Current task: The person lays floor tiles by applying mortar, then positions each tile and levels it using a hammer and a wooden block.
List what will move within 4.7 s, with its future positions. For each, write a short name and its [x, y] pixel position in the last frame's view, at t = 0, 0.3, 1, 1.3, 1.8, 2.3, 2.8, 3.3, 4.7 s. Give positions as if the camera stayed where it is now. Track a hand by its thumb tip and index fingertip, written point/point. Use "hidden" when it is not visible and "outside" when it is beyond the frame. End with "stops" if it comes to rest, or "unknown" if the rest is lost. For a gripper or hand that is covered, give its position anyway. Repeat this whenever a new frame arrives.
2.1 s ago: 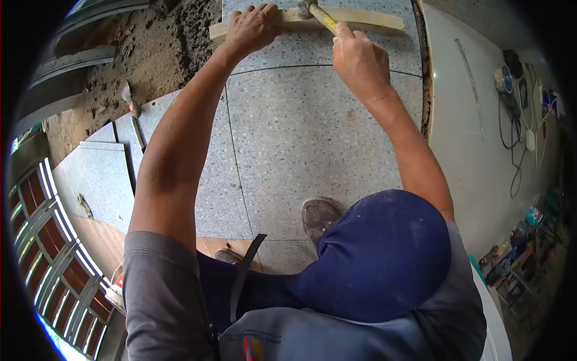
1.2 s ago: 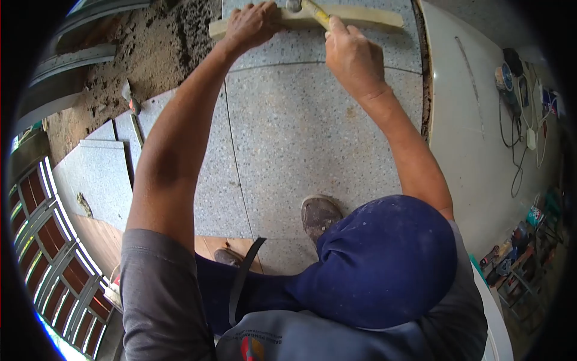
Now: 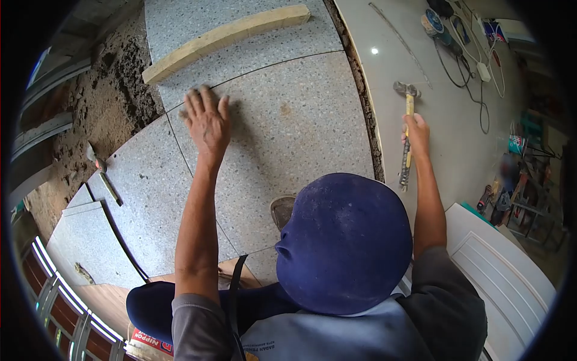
long wooden block: [224, 35] [224, 35] [224, 35] [224, 35] [224, 35] [224, 35] [241, 35] stops
yellow-handled hammer: [408, 129] [409, 119] [412, 126] [412, 126] [412, 126] [411, 125] [403, 120] [294, 26] [397, 112]
left hand: [225, 98]/[203, 85] [202, 103]/[170, 106] [198, 106]/[169, 106] [198, 105]/[171, 106] [271, 88]/[254, 69] [206, 52]/[193, 28] [224, 50]/[219, 34] stops
right hand: [406, 115]/[406, 118] [407, 113]/[408, 118] [336, 64]/[342, 53] [335, 60]/[342, 51] [335, 60]/[341, 53] [403, 98]/[413, 97] [396, 92]/[394, 93] [291, 35]/[295, 27] [390, 82]/[390, 85]

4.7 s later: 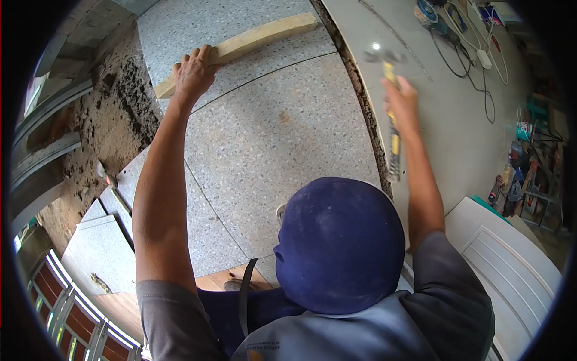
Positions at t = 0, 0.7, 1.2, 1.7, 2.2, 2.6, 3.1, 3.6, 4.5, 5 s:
long wooden block: [233, 47] [299, 125] [348, 117] [344, 94] [250, 153] [221, 135] [210, 103] [306, 55] [334, 73] [308, 29]
yellow-handled hammer: [393, 110] [411, 139] stops
left hand: [217, 66]/[211, 50] [296, 136]/[305, 120] [231, 113]/[205, 103] [220, 118]/[196, 111] [182, 149]/[167, 146] [179, 150]/[167, 145] [201, 125]/[180, 118] [215, 122]/[195, 112] stops
right hand: [383, 80]/[384, 83] [335, 161]/[345, 136] [353, 164]/[370, 153] [347, 131]/[363, 115] [292, 178]/[291, 157] [254, 161]/[254, 139] [249, 142]/[253, 112] [314, 92]/[331, 79] [343, 123]/[364, 109] [317, 64]/[337, 53]

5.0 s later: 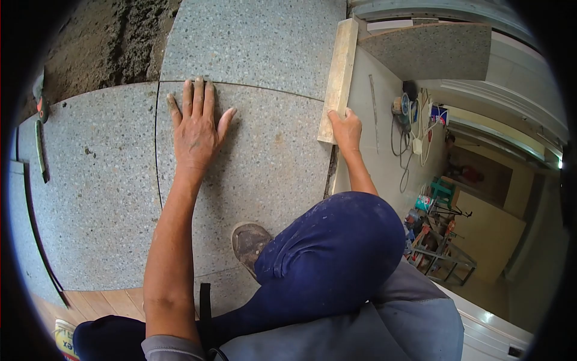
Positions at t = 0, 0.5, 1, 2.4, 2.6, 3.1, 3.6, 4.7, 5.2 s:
long wooden block: [339, 79] [341, 65] [343, 49] [333, 129] [336, 116] [341, 76] [331, 127] [325, 187] [336, 135]
right hand: [332, 111]/[345, 110] [336, 96]/[346, 95] [338, 72]/[347, 75] [325, 166]/[339, 161] [327, 154]/[339, 150] [333, 106]/[341, 107] [320, 168]/[331, 164] [319, 222]/[326, 220] [325, 173]/[333, 166]

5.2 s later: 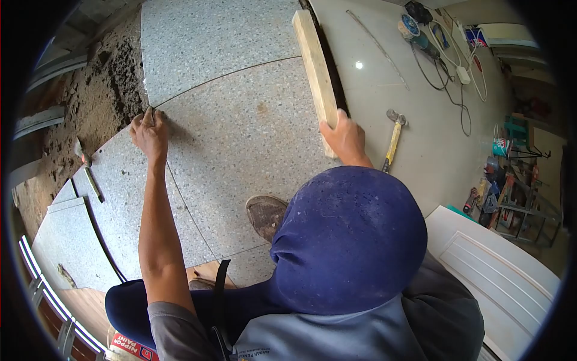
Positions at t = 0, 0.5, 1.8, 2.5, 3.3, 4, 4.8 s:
long wooden block: [320, 81] [325, 131] [221, 128] [204, 128] [178, 121] [151, 135] [137, 127]
left hand: [157, 111]/[149, 107] [158, 112]/[151, 107] [147, 119]/[148, 108] [144, 120]/[140, 113] [158, 154]/[156, 149] [144, 164]/[145, 160] [148, 172]/[142, 168]
right hand: [323, 124]/[337, 115] [329, 184]/[344, 177] [263, 169]/[266, 147] [238, 162]/[246, 135] [193, 152]/[207, 140] [159, 156]/[173, 151] [144, 148]/[162, 144]

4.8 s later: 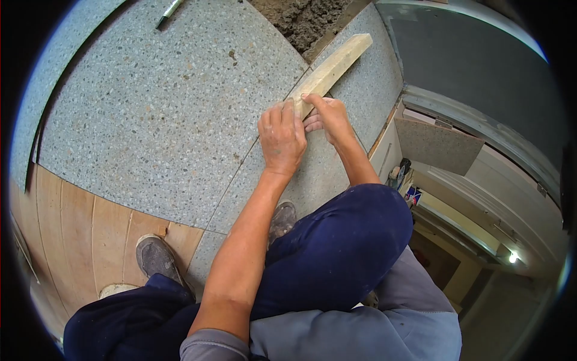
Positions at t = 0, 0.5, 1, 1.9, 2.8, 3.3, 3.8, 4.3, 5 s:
long wooden block: [322, 78] [326, 75] [318, 91] [319, 85] [306, 88] [307, 86] [307, 83] [308, 82] [311, 78]
left hand: [296, 116]/[290, 102] [303, 141]/[294, 127] [387, 40]/[380, 32] unknown
right hand: [307, 95]/[304, 106] [310, 89]/[310, 102] [326, 98]/[327, 110] [322, 93]/[335, 110] [299, 97]/[304, 108] [301, 95]/[304, 106] [299, 94]/[305, 104] [301, 89]/[307, 100] [314, 74]/[317, 93]

